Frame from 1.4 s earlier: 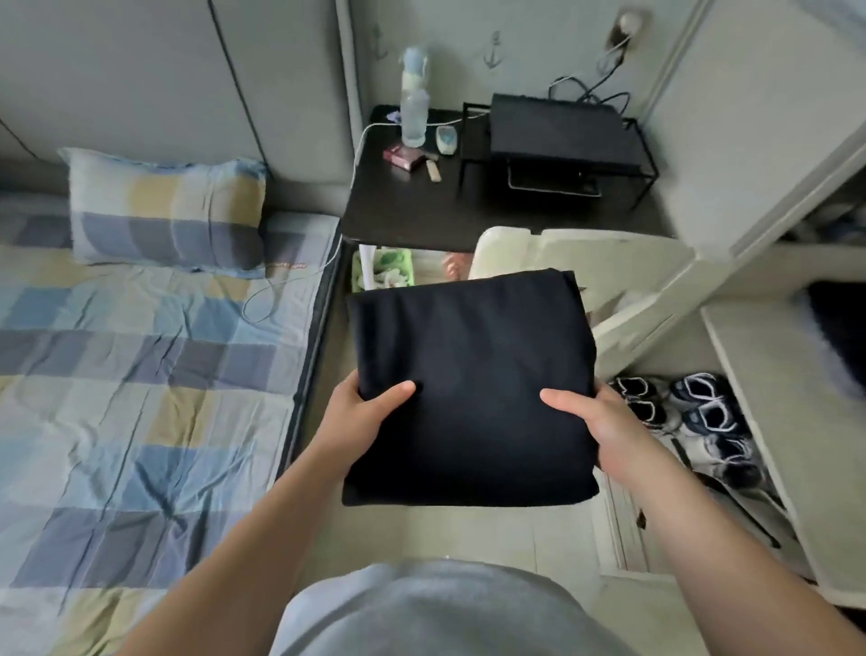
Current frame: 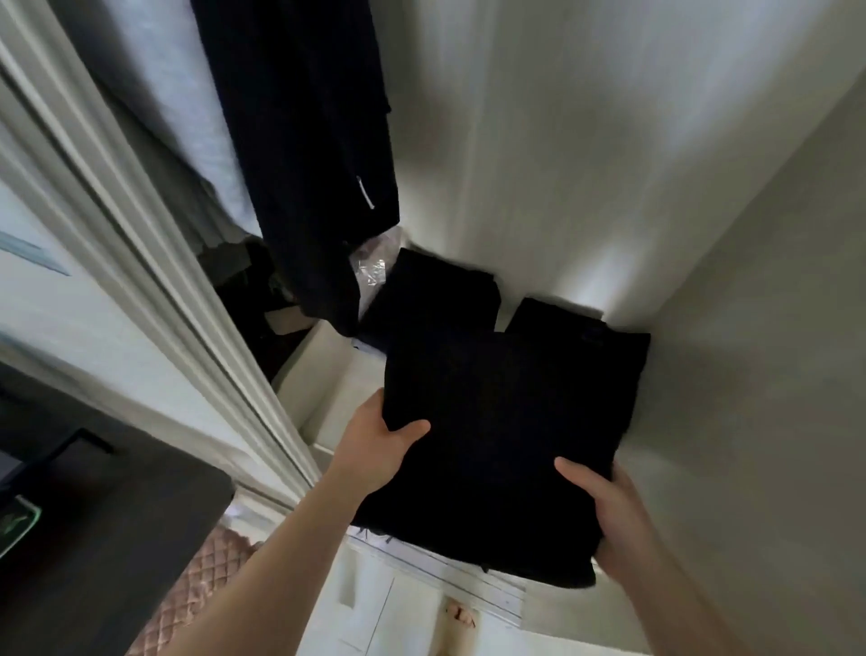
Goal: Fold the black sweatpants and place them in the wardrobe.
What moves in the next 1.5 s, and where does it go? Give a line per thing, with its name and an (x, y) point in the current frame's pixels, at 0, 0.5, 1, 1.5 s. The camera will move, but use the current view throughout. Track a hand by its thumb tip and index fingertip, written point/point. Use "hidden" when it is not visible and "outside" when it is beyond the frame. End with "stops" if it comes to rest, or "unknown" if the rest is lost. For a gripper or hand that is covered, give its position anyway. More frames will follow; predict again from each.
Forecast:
folded black sweatpants: (490, 453) (471, 347) (447, 309) (441, 308)
left hand: (426, 420)/(413, 392) (430, 322)/(419, 304) (413, 296)/(398, 263) (438, 308)/(435, 283)
right hand: (552, 466)/(555, 439) (510, 348)/(516, 339) (471, 311)/(483, 311) (449, 311)/(469, 286)

